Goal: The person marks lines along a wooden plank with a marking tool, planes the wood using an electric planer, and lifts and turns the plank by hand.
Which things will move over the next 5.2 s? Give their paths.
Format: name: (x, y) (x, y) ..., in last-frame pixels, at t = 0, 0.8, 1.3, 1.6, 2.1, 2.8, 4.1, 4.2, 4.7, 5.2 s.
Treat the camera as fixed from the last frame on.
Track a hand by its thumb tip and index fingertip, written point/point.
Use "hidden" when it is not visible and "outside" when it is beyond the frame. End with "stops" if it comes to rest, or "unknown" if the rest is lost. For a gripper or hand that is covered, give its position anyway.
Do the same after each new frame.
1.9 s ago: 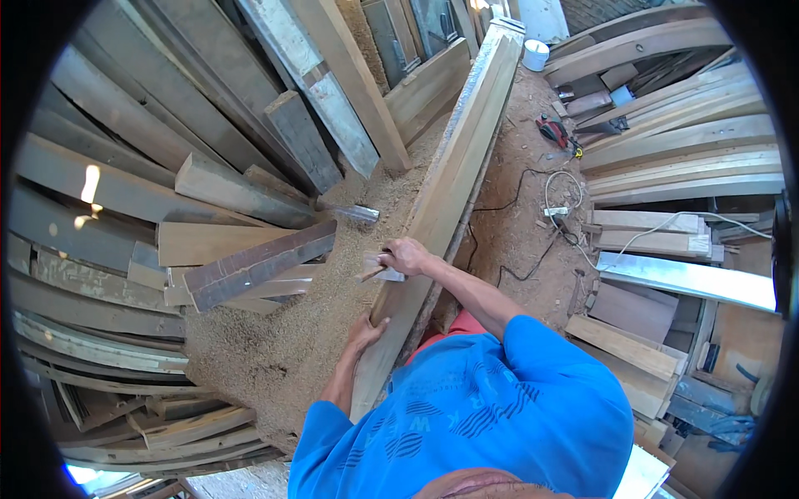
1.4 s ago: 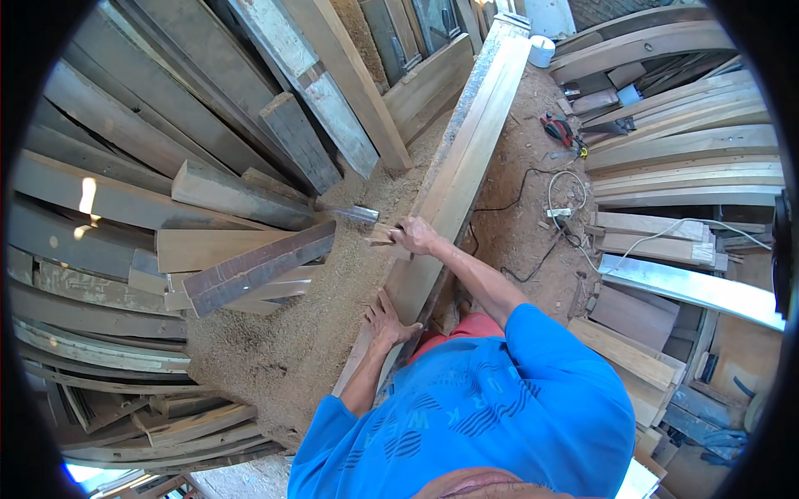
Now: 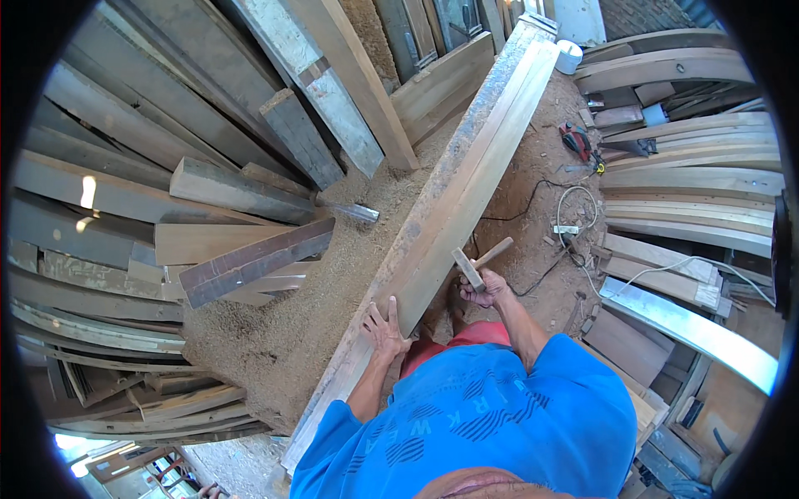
long pale wooden plank: (454, 212) (447, 213) (434, 198) (453, 201) (449, 211) (373, 343) (349, 367) (342, 372) (331, 405) (328, 410)
wooden marking gauge: (472, 266) (465, 258) (464, 248) (488, 272) (471, 346) (434, 373) (438, 413) (427, 410) (351, 439) (313, 441)
left hand: (409, 341)/(391, 298) (393, 342)/(379, 298) (365, 333)/(361, 312) (404, 299)/(398, 279) (403, 305)/(387, 282) (334, 422)/(320, 405) (323, 421)/(304, 410) (319, 426)/(302, 417) (313, 445)/(304, 433) (309, 448)/(297, 435)
right hand: (471, 263)/(464, 271) (469, 251)/(451, 261) (466, 238)/(454, 232) (495, 270)/(489, 253) (482, 349)/(478, 347) (437, 376)/(438, 372) (441, 419)/(440, 414) (430, 415)/(430, 409) (350, 442)/(353, 432) (307, 444)/(321, 431)

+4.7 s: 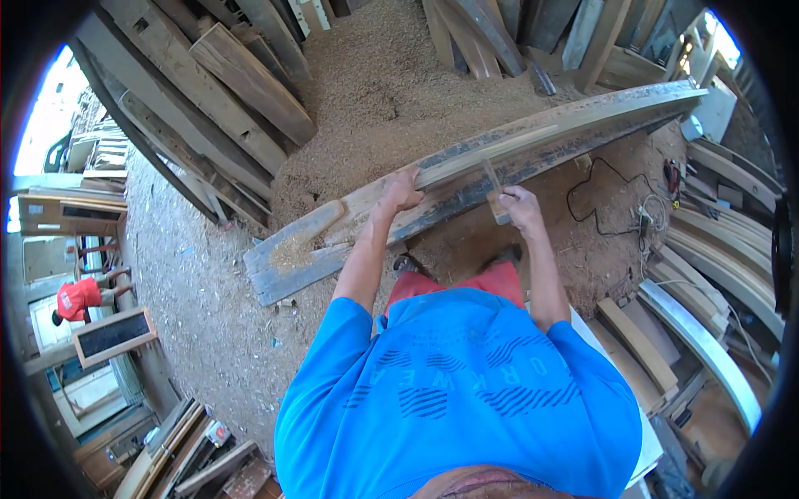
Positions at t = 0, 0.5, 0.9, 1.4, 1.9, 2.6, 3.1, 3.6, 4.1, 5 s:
long pale wooden plank: (531, 135) (530, 133) (519, 137) (501, 141) (487, 146) (494, 138) (533, 128) (538, 126) (538, 137) (568, 128)
wooden marking gauge: (498, 200) (456, 171) (449, 169) (468, 183) (464, 180) (479, 161) (510, 153) (487, 156) (548, 133) (595, 112)
left hand: (421, 194)/(417, 175) (418, 191)/(412, 169) (423, 195)/(425, 170) (435, 206)/(446, 176) (434, 207)/(444, 180) (423, 202)/(434, 173) (440, 200)/(447, 175) (435, 200)/(444, 172) (435, 193)/(441, 169) (485, 171)/(481, 152)
right hand: (502, 197)/(502, 193) (457, 163)/(473, 167) (451, 159)/(466, 170) (471, 172)/(475, 181) (462, 182)/(468, 185) (478, 163)/(488, 167) (507, 155)/(513, 155) (485, 159)/(494, 161) (549, 135)/(556, 141) (599, 118)/(603, 119)

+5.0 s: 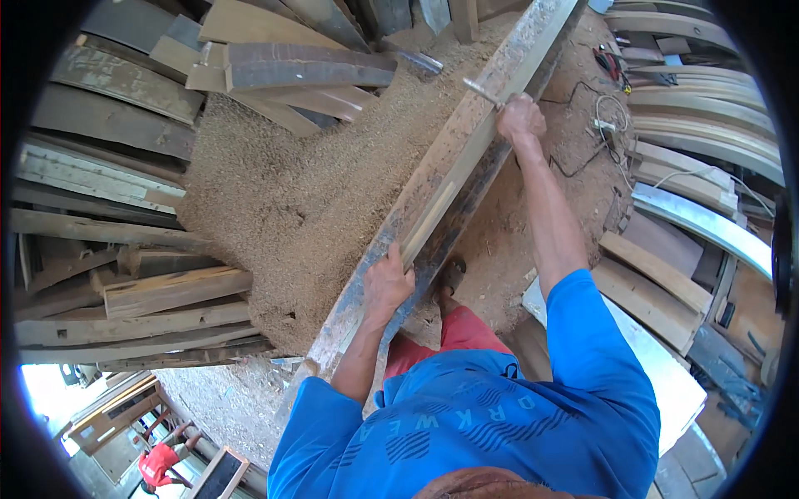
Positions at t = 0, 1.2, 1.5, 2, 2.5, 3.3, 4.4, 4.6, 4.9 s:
long pale wooden plank: (474, 150) (504, 112) (501, 110) (521, 87) (529, 66) (539, 48) (558, 19) (564, 9) (565, 5)
wooden marking gauge: (498, 101) (522, 81) (519, 82) (551, 32) (549, 30) (562, 4) outside outside outside
left hand: (410, 270)/(394, 253) (471, 193)/(458, 160) (468, 193)/(454, 163) (463, 203)/(451, 171) (531, 94)/(510, 79) (521, 95)/(510, 73) (549, 52)/(537, 37) (567, 24)/(553, 10) (568, 15)/(556, 3)
right hand: (506, 107)/(513, 102) (524, 82)/(531, 85) (522, 84)/(530, 86) (551, 32)/(558, 36) (552, 28)/(559, 31) (565, 7)/(568, 8) outside outside outside

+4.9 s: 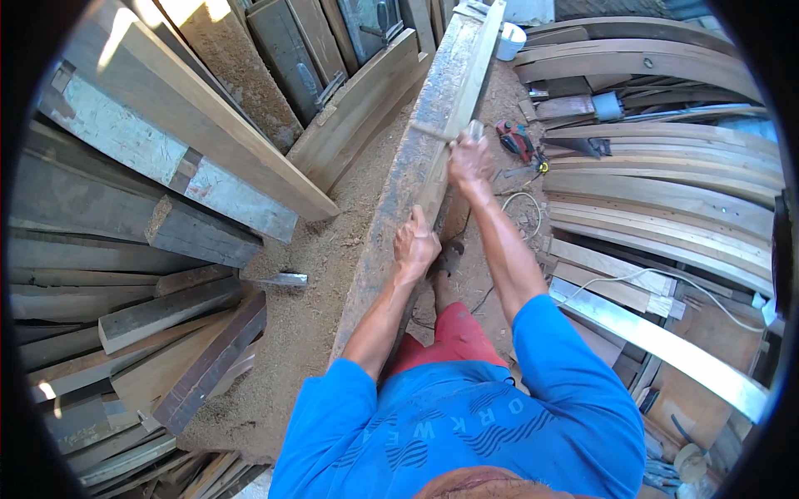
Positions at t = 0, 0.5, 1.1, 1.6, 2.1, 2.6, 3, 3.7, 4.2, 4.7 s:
long pale wooden plank: (428, 206) (439, 184) (433, 203) (460, 125) (467, 117) (465, 114) (462, 116) (443, 127) (445, 120) (449, 114)
wooden marking gauge: (453, 137) (480, 69) (478, 67) (476, 70) (496, 24) (499, 14) (499, 15) (525, 150) (553, 225) hidden
left hand: (430, 232)/(414, 208) (429, 246)/(413, 222) (429, 248)/(415, 222) (471, 136)/(455, 122) (470, 139)/(454, 118) (467, 147)/(452, 127) (457, 151)/(441, 131) (448, 150)/(429, 132) (451, 135)/(432, 119) (450, 131)/(430, 115)
right hand: (454, 146)/(460, 144) (482, 72)/(488, 72) (482, 69)/(488, 69) (479, 73)/(486, 73) (498, 30)/(502, 30) (502, 19)/(503, 20) (487, 16)/(489, 19) (522, 139)/(519, 143) (553, 215)/(553, 218) (556, 207)/(558, 214)

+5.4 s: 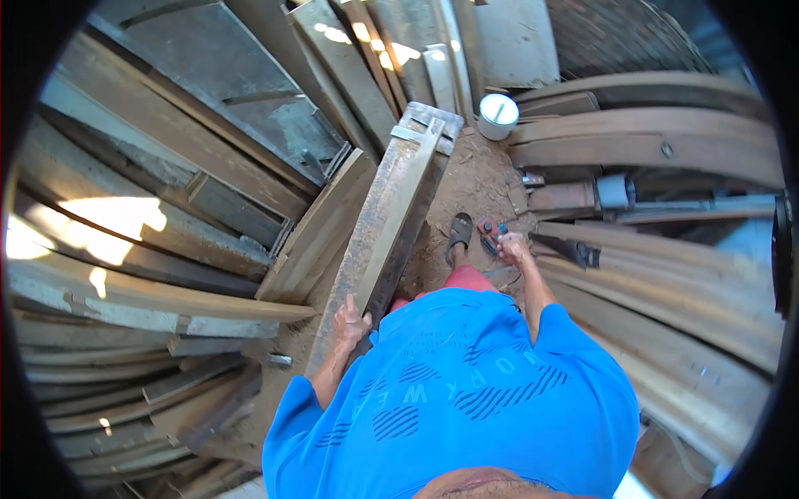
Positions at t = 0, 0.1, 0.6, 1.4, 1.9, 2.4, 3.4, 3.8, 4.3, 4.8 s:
long pale wooden plank: (368, 277) (367, 282) (379, 272) (379, 301) (386, 309) (373, 306) (365, 351) (355, 381) (337, 438) (337, 438)
left hand: (366, 314)/(350, 298) (367, 317)/(351, 300) (373, 313)/(357, 300) (389, 261)/(390, 292) (414, 240)/(404, 247) (399, 238)/(392, 240) (393, 301)/(387, 293) (388, 377)/(355, 354) outside/(334, 485) outside/(342, 494)
right hand: (498, 232)/(498, 240) (494, 196)/(496, 205) (436, 118)/(442, 116) (430, 140)/(444, 143) (434, 133)/(442, 136) (416, 150)/(418, 148) (410, 226)/(406, 215) (466, 214)/(379, 275) (666, 308)/outside (693, 328)/outside

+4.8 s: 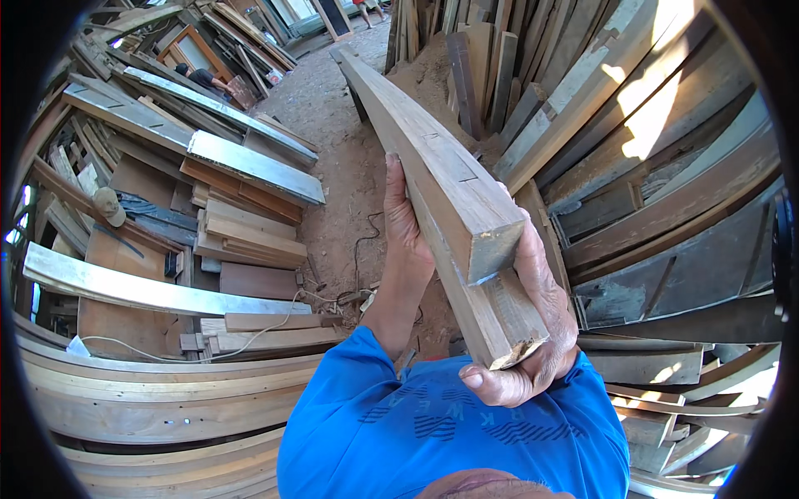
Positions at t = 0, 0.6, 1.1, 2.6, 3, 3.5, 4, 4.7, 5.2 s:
long pale wooden plank: (431, 168) (442, 194) (416, 234) (468, 244) (464, 244) (478, 270) stops
red and teal electric planer: hidden hidden hidden (424, 381) (424, 381) (424, 381) (424, 381) (420, 387) (428, 340)
left hand: (391, 164)/(424, 150) (459, 236)/(478, 234) (445, 317)/(443, 318) (426, 389)/(421, 389) (447, 428)/(443, 429) (433, 410)/(426, 404) (423, 396)/(419, 387) (417, 398)/(410, 394) (410, 353)/(420, 352)
right hand: (462, 379)/(505, 204) (543, 358)/(535, 291) (473, 356)/(478, 358) (517, 341)/(534, 318) (515, 334)/(533, 311) (514, 320)/(532, 305) (522, 310)/(540, 298) (521, 311)/(528, 298) (415, 359)/(426, 343)

